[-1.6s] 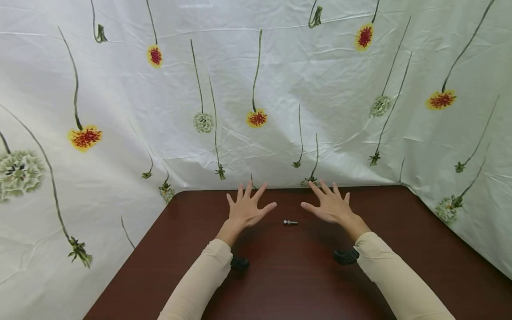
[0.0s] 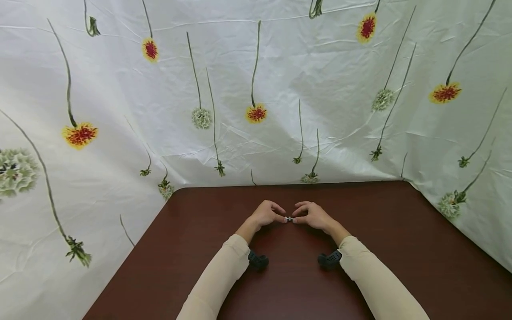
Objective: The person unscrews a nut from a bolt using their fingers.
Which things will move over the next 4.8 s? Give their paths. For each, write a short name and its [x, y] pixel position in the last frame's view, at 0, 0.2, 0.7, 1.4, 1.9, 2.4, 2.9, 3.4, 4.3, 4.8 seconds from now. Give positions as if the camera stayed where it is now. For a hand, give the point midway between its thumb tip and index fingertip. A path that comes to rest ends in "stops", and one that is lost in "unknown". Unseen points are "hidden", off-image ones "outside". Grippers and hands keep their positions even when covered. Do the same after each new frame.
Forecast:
silver metal bolt: [290, 220] [291, 219] [290, 216] [292, 202] [291, 190] [290, 185] stops
small metal nut: [290, 220] [290, 219] [289, 216] [292, 202] [290, 190] stops
left hand: [277, 217] [277, 220] [277, 217] [280, 201] [277, 189] stops
right hand: [282, 217] [283, 220] [283, 217] [285, 202] [284, 189] [282, 184] [280, 185] stops

